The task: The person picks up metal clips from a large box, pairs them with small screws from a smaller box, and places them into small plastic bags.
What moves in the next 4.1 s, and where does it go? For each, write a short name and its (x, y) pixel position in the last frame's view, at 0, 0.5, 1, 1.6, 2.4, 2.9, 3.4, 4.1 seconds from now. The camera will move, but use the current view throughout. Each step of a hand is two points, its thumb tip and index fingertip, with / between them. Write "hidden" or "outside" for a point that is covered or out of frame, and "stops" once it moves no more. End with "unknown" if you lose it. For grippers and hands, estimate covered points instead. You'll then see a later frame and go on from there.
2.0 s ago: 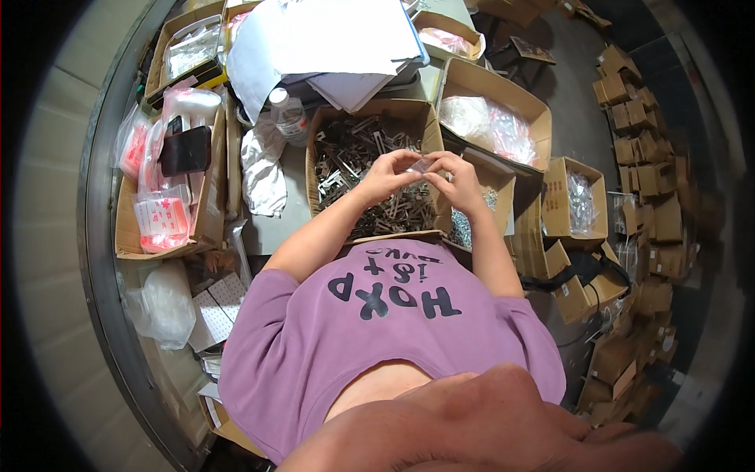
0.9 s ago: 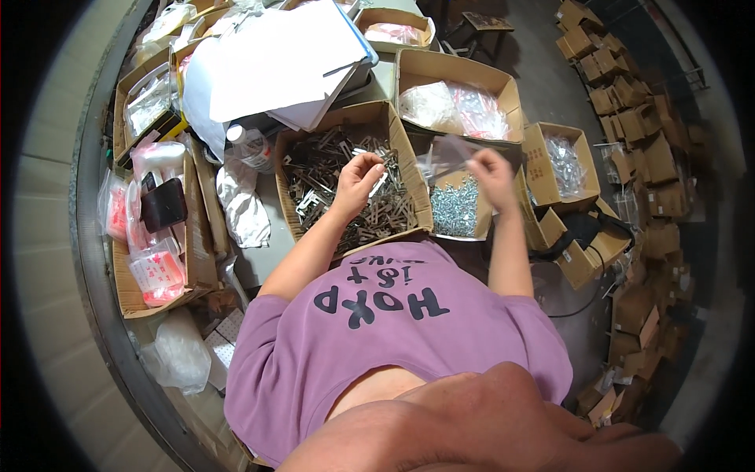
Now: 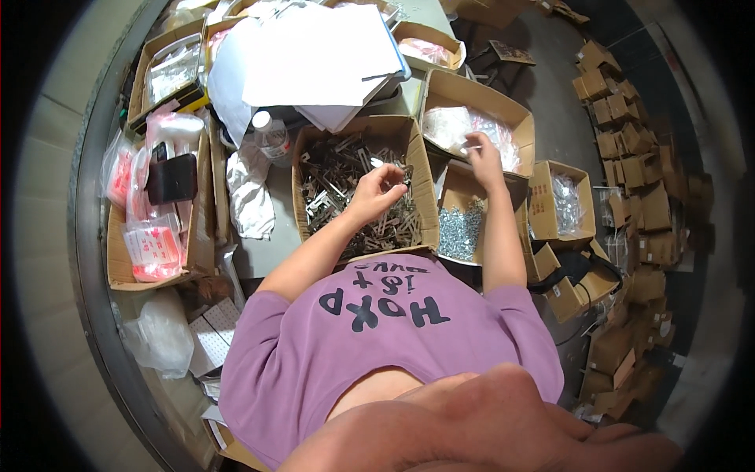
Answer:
small clear plastic bag: (472, 145) (410, 181) (402, 181) (393, 179) (356, 158) (354, 158) (349, 155) (369, 163)
metal clips: hidden hidden hidden hidden (388, 195) hidden hidden (407, 188)
left hand: (403, 188)/(401, 174) (405, 184)/(411, 179) (399, 179)/(396, 181) (396, 189)/(397, 163) (377, 160)/(362, 148) (376, 159)/(360, 148) (369, 154)/(352, 144) (382, 170)/(375, 155)
right hand: (468, 152)/(466, 140) (412, 184)/(417, 165) (419, 184)/(416, 171) (409, 200)/(397, 186) (399, 198)/(401, 195) (403, 174)/(400, 170) (402, 159)/(397, 158) (397, 184)/(395, 180)

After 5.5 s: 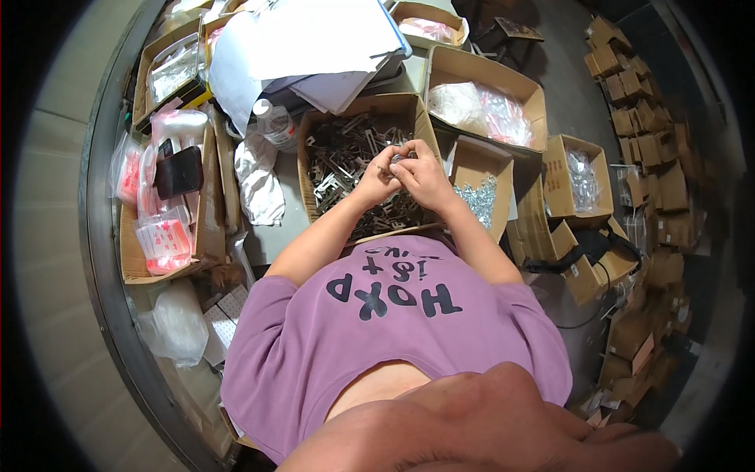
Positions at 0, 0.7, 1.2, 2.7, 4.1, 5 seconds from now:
small clear plastic bag: (399, 160) (401, 171) (408, 176) (404, 166) (413, 172) (442, 170)
left hand: (411, 178)/(407, 158) (408, 181)/(408, 163) (415, 186)/(413, 169) (412, 178)/(409, 163) (408, 161)/(409, 162) (405, 164)/(404, 164)
right hand: (397, 169)/(398, 165) (468, 184)/(469, 179) (448, 169)/(453, 165) (439, 113)/(437, 108) (423, 168)/(424, 161) (464, 173)/(468, 177)

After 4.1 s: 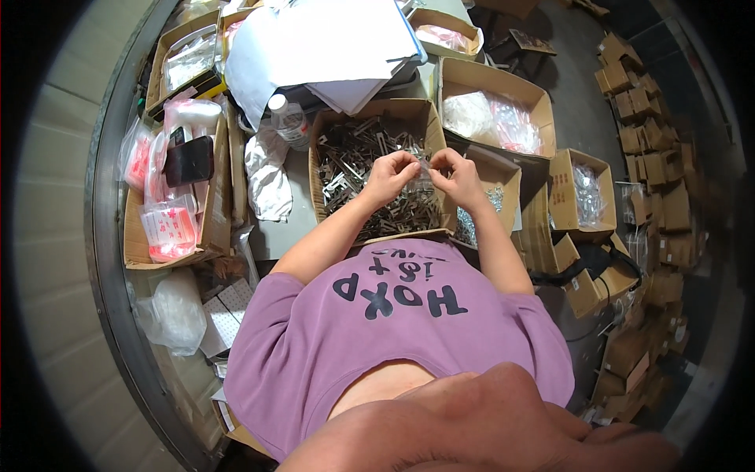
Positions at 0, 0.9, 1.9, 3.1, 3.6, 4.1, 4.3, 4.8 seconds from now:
small clear plastic bag: (422, 177) (451, 177) hidden hidden hidden hidden hidden hidden
left hand: (418, 166)/(419, 167) (415, 169)/(414, 169) (424, 178)/(421, 170) (422, 178)/(419, 171) (425, 182)/(421, 177) stops
right hand: (433, 173)/(434, 167) (472, 181)/(477, 185) (472, 125)/(466, 119) (455, 100)/(464, 102) (453, 106)/(452, 97) (485, 99)/(486, 92) (505, 136)/(509, 128) (505, 138)/(504, 138)

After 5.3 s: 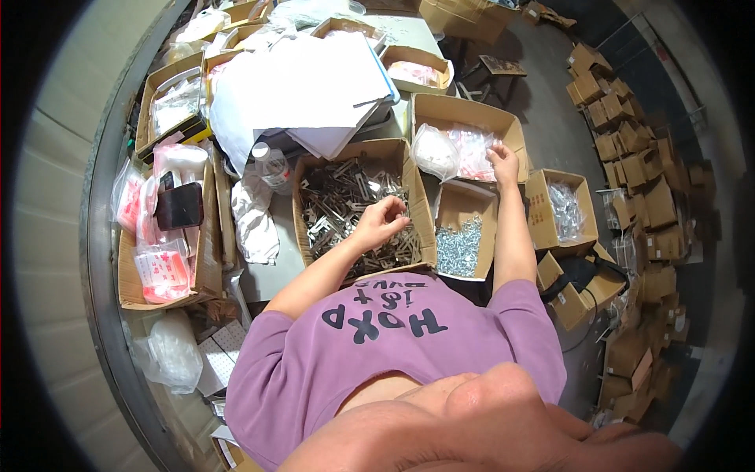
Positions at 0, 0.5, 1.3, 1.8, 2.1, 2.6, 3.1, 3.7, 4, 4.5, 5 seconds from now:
small clear plastic bag: hidden (501, 150) (423, 210) (411, 228) (410, 215) (399, 203) (371, 190) (369, 191) (383, 200) (369, 194) (369, 196)
metal clips: hidden hidden hidden hidden hidden hidden hidden (385, 193) (385, 199) (384, 208) (382, 208)
left hand: (406, 221)/(402, 212) (405, 221)/(401, 212) (410, 222)/(407, 203) (407, 221)/(411, 222) (402, 214)/(393, 217) (397, 213)/(394, 203) (382, 201)/(371, 184) (380, 198)/(370, 174) (387, 213)/(387, 182) (376, 203)/(366, 188) (381, 205)/(371, 191)
right hand: (486, 151)/(489, 147) (492, 151)/(497, 154) (438, 216)/(430, 196) (421, 220)/(424, 197) (423, 214)/(426, 199) (409, 216)/(404, 206) (405, 206)/(398, 199) (395, 199)/(386, 190) (391, 219)/(380, 213) (395, 217)/(395, 217) (393, 215)/(398, 217)

